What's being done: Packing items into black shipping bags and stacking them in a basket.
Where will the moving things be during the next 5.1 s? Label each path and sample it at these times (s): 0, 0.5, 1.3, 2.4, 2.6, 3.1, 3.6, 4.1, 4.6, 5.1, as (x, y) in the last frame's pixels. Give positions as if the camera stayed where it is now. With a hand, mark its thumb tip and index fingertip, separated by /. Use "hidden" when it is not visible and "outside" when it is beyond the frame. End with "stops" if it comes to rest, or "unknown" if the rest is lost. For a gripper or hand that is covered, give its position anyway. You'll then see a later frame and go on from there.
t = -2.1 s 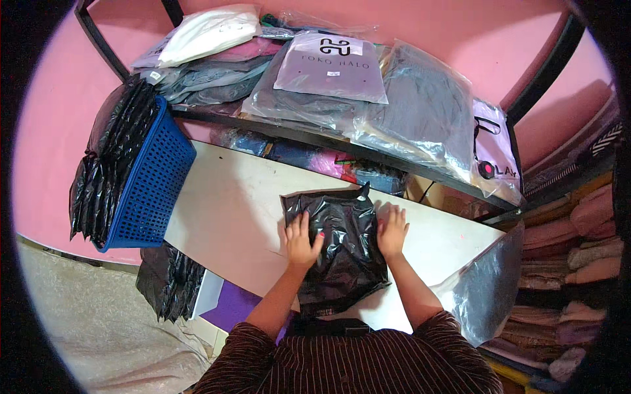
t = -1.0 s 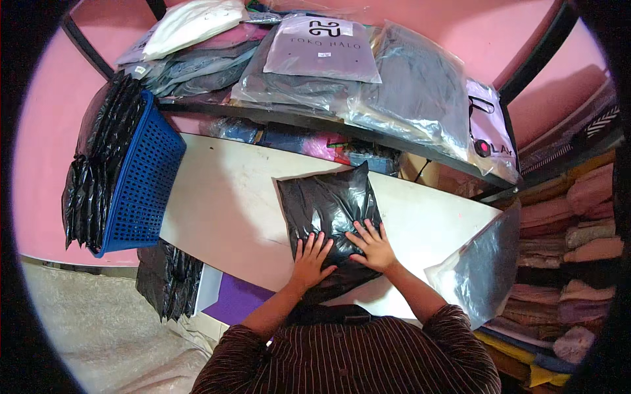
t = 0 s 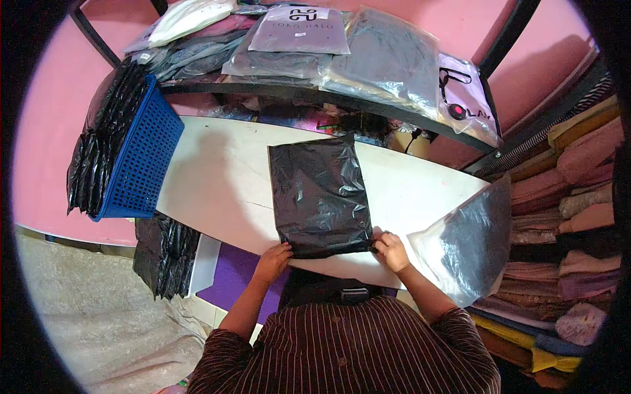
black shipping bag: (320, 197) (319, 191) (320, 189) (320, 179) (306, 174) (107, 190) (52, 166) (89, 164) (87, 160) (90, 158)
left hand: (286, 261)/(289, 255) (284, 248)/(283, 243) (285, 229)/(281, 225) (301, 238)/(302, 223) (282, 220)/(283, 209) (78, 209)/(75, 202) unknown
right hand: (376, 250)/(375, 247) (364, 245)/(368, 237) (367, 224)/(372, 220) (359, 220)/(356, 217) (347, 197)/(337, 192) (124, 107)/(111, 106) unknown

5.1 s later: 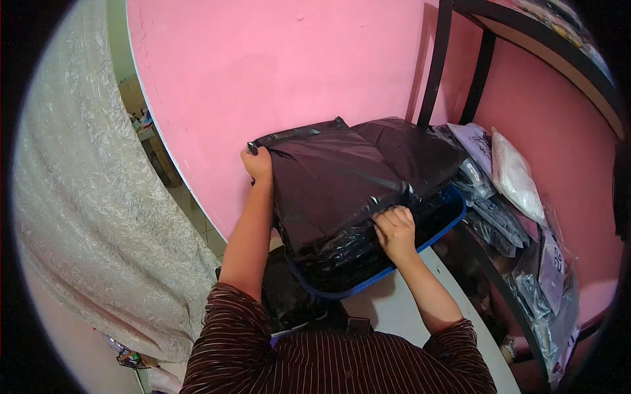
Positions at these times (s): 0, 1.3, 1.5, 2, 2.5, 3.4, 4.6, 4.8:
black shipping bag: (327, 182) (320, 178) (322, 175) stops
left hand: (259, 146)/(250, 145) (327, 184)/(296, 154) (317, 185)/(288, 159) (405, 292)/(414, 260) (405, 344)/(402, 321) (396, 341)/(396, 319) unknown
right hand: (376, 226)/(372, 216) (332, 167)/(340, 147) (355, 187)/(360, 170) (444, 304)/(453, 293) (466, 389)/(471, 384) (535, 334)/(547, 322) (519, 268)/(532, 261) (519, 268)/(532, 262)

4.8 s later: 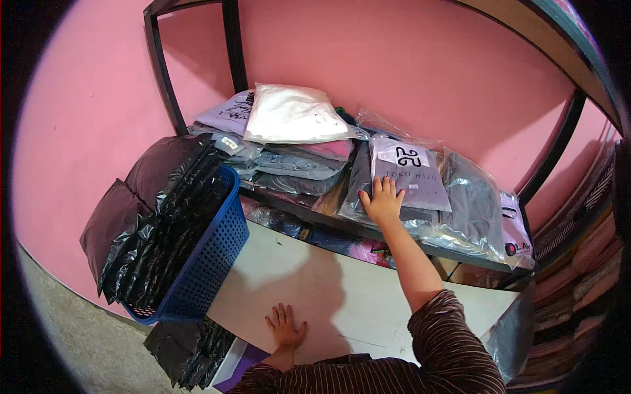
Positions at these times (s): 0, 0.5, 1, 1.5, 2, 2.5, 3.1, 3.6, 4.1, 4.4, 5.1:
blue jeans with green drawstring: hidden hidden (348, 114) (400, 99) (354, 302) (339, 316) (333, 322) (352, 282) (347, 341) (337, 331) (331, 363)
clear plastic bag: (392, 126) (392, 126) (385, 127) (441, 121) (384, 303) (363, 333) (353, 332) (368, 318) (353, 353) (342, 353) (333, 346)
grey-lilac garment in clear wrap: hidden hidden (361, 127) (407, 127) (342, 331) (317, 338) (304, 332) (317, 327) (293, 321) stops
right hand: (362, 193)/(378, 177) (359, 150)/(365, 126) (369, 134)/(371, 125) (441, 145)/(445, 127) (362, 352)/(363, 327) (339, 353)/(333, 339) (343, 310)/(349, 299) (374, 312)/(382, 306) (387, 331)/(377, 321) (396, 319)/(381, 309) (404, 301)/(385, 289)

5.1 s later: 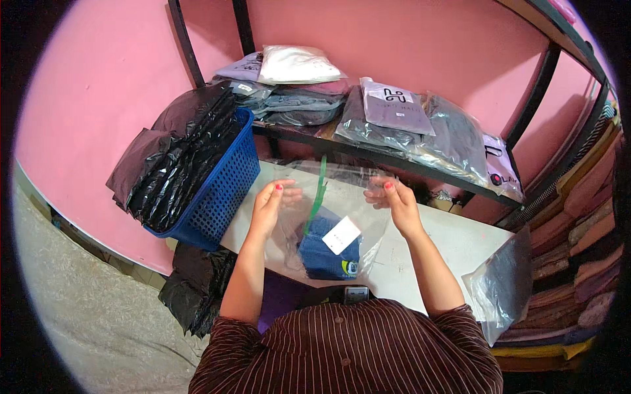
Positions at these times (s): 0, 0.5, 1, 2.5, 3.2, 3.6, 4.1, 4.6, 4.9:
blue jeans with green drawstring: (330, 248) (330, 230) (336, 241) (437, 261) (427, 272) (429, 271) (430, 269) (430, 269) (424, 267)
clear plastic bag: (330, 222) (332, 240) (337, 248) (300, 206) (294, 212) stops
grey-lilac garment in clear wrap: (298, 241) (298, 241) (298, 241) (315, 242) (324, 239) stops
left hand: (277, 183)/(291, 182) (300, 288)/(308, 282) (332, 292)/(337, 261) (295, 231)/(286, 216) (380, 257)/(365, 251) (386, 285)/(385, 258) (389, 256)/(387, 254) (399, 275)/(401, 258) (384, 265)/(377, 252)
right hand: (387, 181)/(372, 177) (374, 272)/(368, 267) (363, 294)/(364, 293) (463, 256)/(464, 248) (469, 269)/(471, 262) (466, 266)/(467, 262) (465, 269)/(466, 266) (467, 267)/(469, 263) (454, 257)/(458, 252)

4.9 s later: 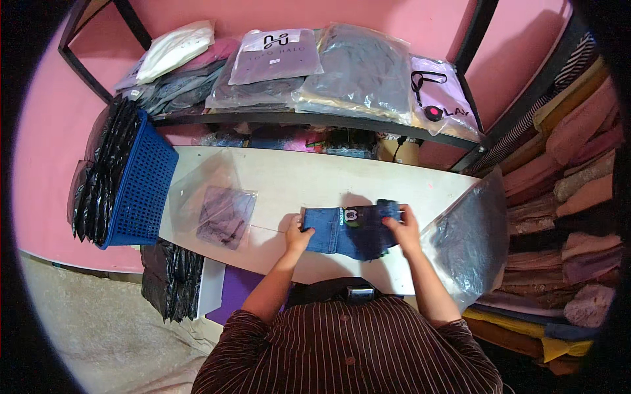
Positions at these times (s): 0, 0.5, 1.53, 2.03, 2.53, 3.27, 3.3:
blue jeans with green drawstring: (351, 230) (340, 229) (336, 233) (334, 233) (336, 234) (329, 218) (329, 217)
left hand: (310, 229)/(300, 215) (320, 232)/(313, 228) (314, 236)/(305, 235) (311, 239)/(301, 239) (314, 238)/(302, 227) (316, 239)/(309, 234) (317, 238)/(312, 235)
right hand: (382, 220)/(389, 212) (350, 246)/(357, 226) (361, 251)/(359, 237) (334, 229)/(332, 207) (347, 212)/(348, 191) (333, 233)/(344, 233) (331, 231)/(346, 230)

